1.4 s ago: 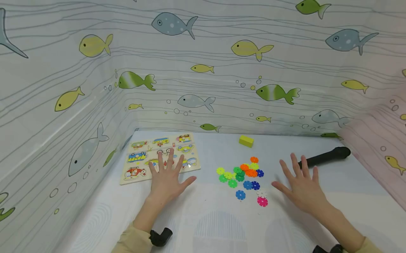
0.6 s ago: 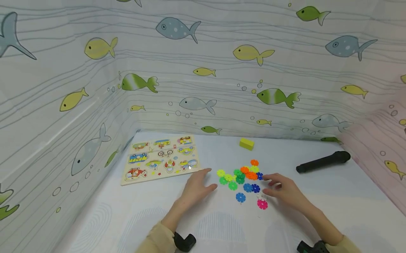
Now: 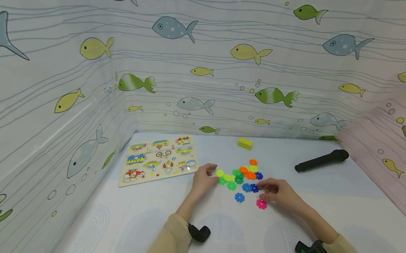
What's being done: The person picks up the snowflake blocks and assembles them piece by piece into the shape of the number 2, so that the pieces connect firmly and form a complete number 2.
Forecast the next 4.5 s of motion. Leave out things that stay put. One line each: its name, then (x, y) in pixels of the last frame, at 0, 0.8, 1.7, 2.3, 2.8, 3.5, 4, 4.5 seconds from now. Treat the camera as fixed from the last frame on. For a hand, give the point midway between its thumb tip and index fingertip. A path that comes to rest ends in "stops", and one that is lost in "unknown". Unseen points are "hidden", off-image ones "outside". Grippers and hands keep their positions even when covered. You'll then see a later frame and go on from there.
yellow snowflake block: (219, 173) (220, 173) (220, 173) (219, 168) (224, 160) stops
white snowflake block: (261, 195) (261, 195) (261, 194) (263, 183) (245, 153) (236, 161) (233, 163) (232, 163)
left hand: (215, 173) (215, 173) (216, 174) (214, 166) (219, 160) (216, 159) (217, 160) (219, 161)
right hand: (254, 192) (254, 194) (254, 195) (255, 185) (239, 155) (232, 164) (229, 166) (229, 165)

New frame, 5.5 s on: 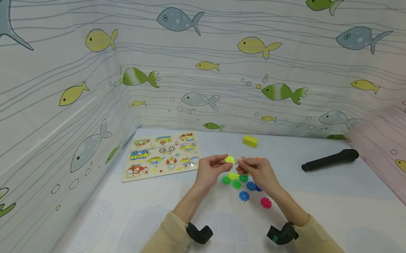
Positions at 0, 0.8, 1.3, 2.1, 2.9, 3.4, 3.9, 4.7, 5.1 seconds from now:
dark blue snowflake block: (264, 174) (264, 174) (264, 174) (264, 174) (264, 173) (264, 172) (259, 160) (247, 159) (245, 159)
right hand: (235, 164) (235, 164) (241, 160) (261, 161) (259, 174) (258, 174) (256, 161) (244, 159) (242, 159)

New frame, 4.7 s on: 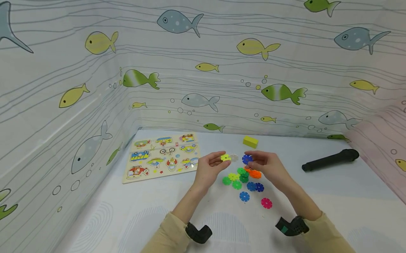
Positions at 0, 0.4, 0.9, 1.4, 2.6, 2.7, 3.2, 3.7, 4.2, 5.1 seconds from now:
white snowflake block: (234, 158) (234, 158) (234, 158) (234, 160) (235, 160) (236, 160) (233, 159) (234, 158) (230, 162) (226, 163)
dark blue snowflake block: (247, 160) (245, 159) (243, 159) (243, 160) (242, 161) (243, 161) (240, 161) (241, 159) (238, 161) (232, 159)
right hand: (245, 159) (242, 159) (241, 159) (241, 158) (240, 159) (240, 159) (236, 160) (237, 158) (235, 161) (252, 160)

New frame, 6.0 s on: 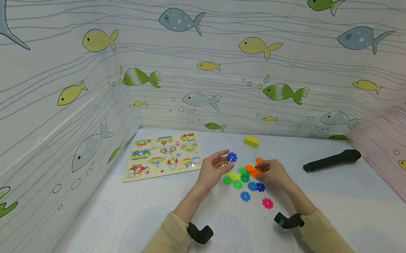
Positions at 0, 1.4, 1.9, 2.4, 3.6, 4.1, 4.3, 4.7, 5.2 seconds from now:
yellow snowflake block: (223, 166) hidden hidden hidden hidden (225, 169) (226, 169) (229, 178) (229, 177)
dark blue snowflake block: (232, 157) (234, 159) (236, 162) (237, 163) (237, 164) (236, 162) (236, 162) stops
orange snowflake block: (256, 172) (245, 160) (245, 161) (246, 163) (244, 163) (244, 161) (244, 161) (243, 162) (240, 159)
left hand: (228, 158) (231, 160) (233, 162) (233, 165) (234, 165) (233, 163) stops
right hand: (253, 173) (242, 161) (242, 161) (243, 163) (241, 164) (242, 161) (243, 162) (241, 163) (248, 160)

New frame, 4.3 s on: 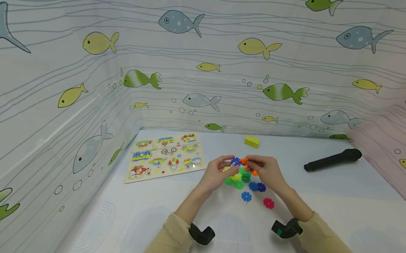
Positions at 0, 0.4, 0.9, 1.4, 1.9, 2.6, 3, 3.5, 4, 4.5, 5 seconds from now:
yellow snowflake block: (226, 169) (229, 178) stops
yellow snowflake block: hidden hidden hidden (259, 167) (258, 167) (258, 170) (259, 170) (260, 163) (250, 158) stops
right hand: (243, 162) (241, 163) (249, 160) (259, 162) (257, 168) (255, 172) (256, 173) (254, 164) (249, 157) stops

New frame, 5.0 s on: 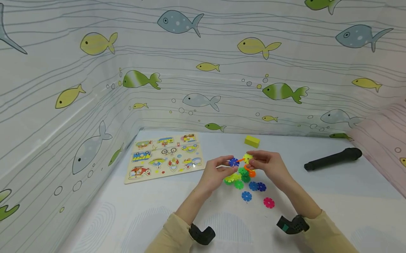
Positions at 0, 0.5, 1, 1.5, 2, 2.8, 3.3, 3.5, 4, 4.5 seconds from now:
yellow snowflake block: (230, 179) (229, 179) (230, 178) (233, 179) (235, 179) (231, 188) (230, 188) stops
dark blue snowflake block: (234, 162) (233, 163) (233, 162) (235, 163) (235, 163) (232, 173) (230, 173) stops
orange snowflake block: (242, 160) (241, 161) (241, 160) (242, 160) (242, 159) (238, 168) (234, 167) hidden hidden hidden
yellow snowflake block: (247, 158) (247, 159) (247, 157) (246, 156) (246, 156) (239, 162) (237, 163) stops
right hand: (246, 157) (246, 159) (242, 158) (244, 156) (245, 156) (238, 161) (256, 155) (259, 157) (256, 164) (254, 168)

